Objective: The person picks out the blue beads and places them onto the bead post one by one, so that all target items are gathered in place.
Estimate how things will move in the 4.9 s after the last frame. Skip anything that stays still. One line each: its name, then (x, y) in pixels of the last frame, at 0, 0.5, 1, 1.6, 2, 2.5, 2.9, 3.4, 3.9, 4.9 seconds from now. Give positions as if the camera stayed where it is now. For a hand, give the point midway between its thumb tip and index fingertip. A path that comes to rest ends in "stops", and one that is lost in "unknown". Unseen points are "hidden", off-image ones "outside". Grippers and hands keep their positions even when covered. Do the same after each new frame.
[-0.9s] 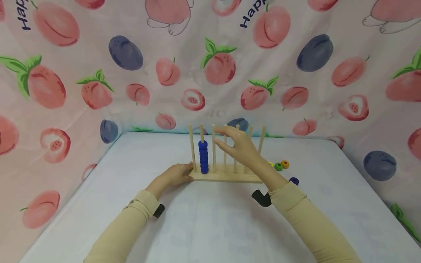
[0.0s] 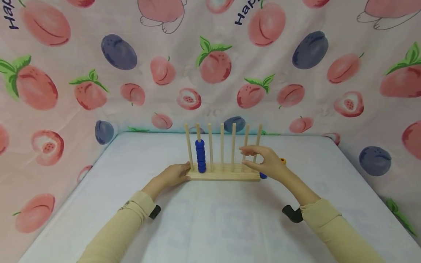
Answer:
blue wooden bead: (263, 175) (263, 175) (263, 175) (263, 175) (263, 175) (263, 175) (262, 173) (263, 171) (257, 172) (232, 168)
right hand: (242, 156) (253, 165) (258, 170) (266, 173) (266, 173) (266, 174) (264, 174) (265, 173) (258, 172) (233, 170)

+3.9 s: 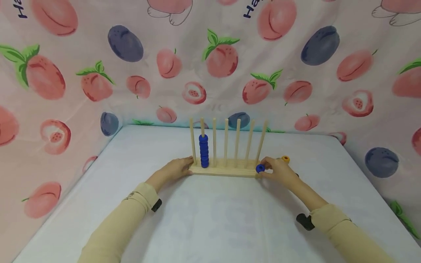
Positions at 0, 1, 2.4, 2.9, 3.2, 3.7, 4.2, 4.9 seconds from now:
blue wooden bead: (261, 169) (237, 165) (222, 155) (215, 149) (212, 143) (207, 135) (203, 123) (202, 118)
right hand: (261, 169) (237, 167) (222, 156) (215, 150) (212, 144) (209, 136) (205, 123) (203, 117)

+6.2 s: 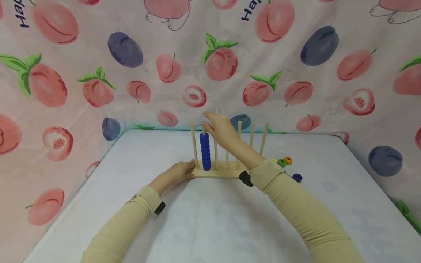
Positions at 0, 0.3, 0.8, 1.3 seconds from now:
right hand: (203, 119) (203, 120) (204, 121) (214, 131)

